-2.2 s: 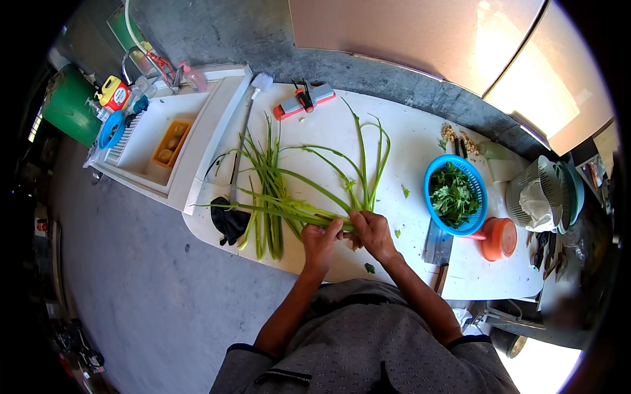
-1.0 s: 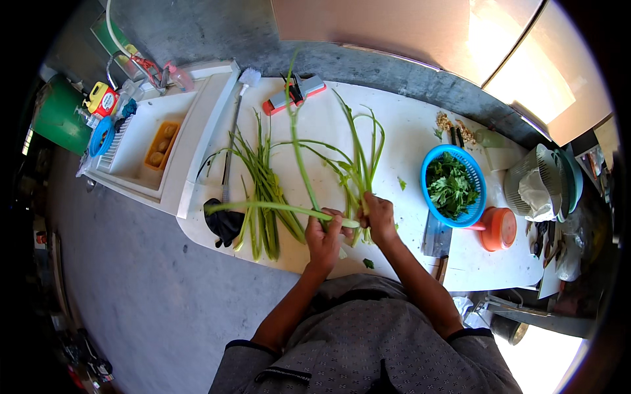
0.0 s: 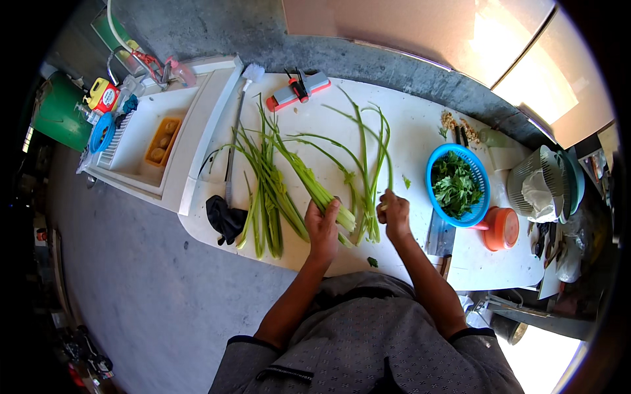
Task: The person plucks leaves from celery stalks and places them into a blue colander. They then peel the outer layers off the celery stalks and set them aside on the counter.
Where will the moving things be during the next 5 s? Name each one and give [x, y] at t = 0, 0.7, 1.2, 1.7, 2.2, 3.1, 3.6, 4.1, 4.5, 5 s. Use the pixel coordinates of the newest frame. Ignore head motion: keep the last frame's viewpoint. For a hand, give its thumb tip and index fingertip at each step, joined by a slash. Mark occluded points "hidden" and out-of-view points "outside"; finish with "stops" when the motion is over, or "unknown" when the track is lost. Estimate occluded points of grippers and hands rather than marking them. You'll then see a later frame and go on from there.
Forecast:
thick pale green celery bunch: [313, 185] [358, 186] [359, 185] [349, 177] [355, 193] hidden hidden hidden hidden hidden
green celery bunch with leafy heart: [282, 199] [282, 199] [282, 199] [282, 199] [277, 194] [302, 204] [294, 213] [302, 203] [307, 206] [274, 226]
left hand: [336, 201]/[337, 200] [353, 205]/[354, 206] [365, 208]/[369, 213] [361, 208]/[360, 207] [306, 211]/[293, 207] [325, 234]/[331, 230] [332, 225]/[332, 216] [337, 230]/[332, 205] [336, 227]/[336, 213] [302, 224]/[301, 219]
right hand: [389, 189]/[380, 202] [371, 214]/[367, 222] [379, 206]/[361, 228] [365, 218]/[361, 234] [380, 216]/[373, 226] [335, 235]/[338, 239] [353, 218]/[352, 226] [342, 235]/[346, 242] [341, 233]/[342, 240] [373, 201]/[368, 209]

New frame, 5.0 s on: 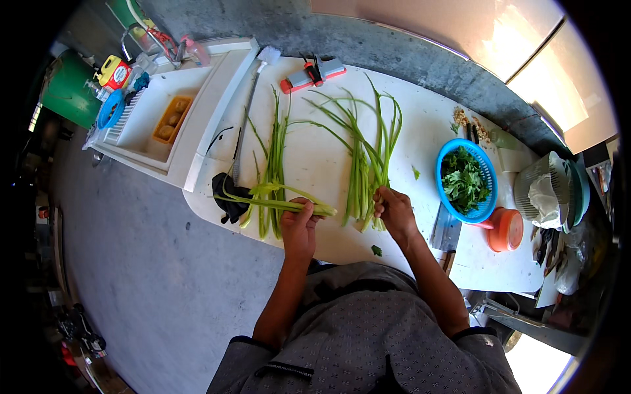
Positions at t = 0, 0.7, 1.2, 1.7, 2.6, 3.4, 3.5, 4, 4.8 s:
green celery bunch with leafy heart: [281, 204] [305, 187] [295, 197] [333, 178] [353, 184] [346, 184] stops
dark green celery bunch: [277, 179] [277, 179] [277, 179] [277, 179] [277, 179] [283, 192] [285, 192] [277, 191] [244, 193]
left hand: [309, 205]/[308, 200] [347, 214]/[347, 208] [334, 209]/[336, 205] [350, 214]/[350, 207] [330, 207]/[321, 194] [313, 220]/[313, 222] [315, 219]/[316, 224] [321, 209]/[326, 221] [285, 196]/[299, 205]
right hand: [382, 188]/[376, 196] [355, 218]/[358, 224] [375, 194]/[372, 205] [356, 224]/[359, 231] [375, 211]/[376, 208] [318, 231]/[326, 233] [319, 232]/[332, 235] [320, 227]/[330, 238] [329, 214]/[323, 224]

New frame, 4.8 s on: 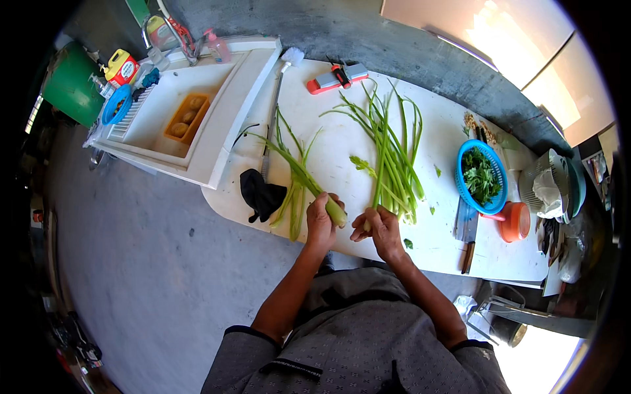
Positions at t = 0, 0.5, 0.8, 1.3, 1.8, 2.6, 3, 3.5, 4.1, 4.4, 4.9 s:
dark green celery bunch: [307, 180] [344, 179] [348, 181] [325, 202] [325, 197] [316, 203] [341, 189] [353, 212] [348, 213] [365, 201] [367, 198]
left hand: [323, 192]/[336, 201] [355, 204]/[361, 196] [369, 208]/[368, 208] [356, 207]/[354, 206] [352, 209]/[353, 205] [351, 211]/[350, 213] [369, 214]/[366, 213] [366, 212]/[367, 213] [367, 214]/[364, 216] [381, 214]/[378, 218] [376, 210]/[378, 213]
right hand: [371, 208]/[362, 219] [366, 215]/[359, 231] [378, 218]/[380, 228] [392, 199]/[386, 211] [376, 209]/[370, 217] [390, 219]/[397, 198] [374, 233]/[378, 227] [380, 209]/[379, 218] [386, 201]/[392, 210] [381, 230]/[383, 236] [384, 220]/[383, 227]

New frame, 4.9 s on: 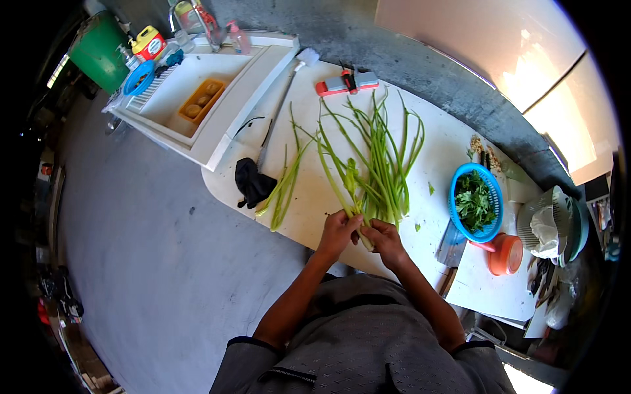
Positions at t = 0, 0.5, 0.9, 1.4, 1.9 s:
dark green celery bunch: [351, 202] [305, 195] [364, 184] [364, 184] hidden
thin light green celery bunch: [287, 182] [287, 182] [287, 182] [297, 184] [322, 185]
left hand: [359, 216]/[361, 220] [328, 202]/[333, 207] [319, 201]/[302, 188] [298, 221]/[293, 217] [339, 211]/[340, 205]
right hand: [365, 227]/[362, 234] [404, 198]/[403, 206] [399, 209]/[404, 200] [362, 228]/[362, 224] [347, 222]/[349, 231]

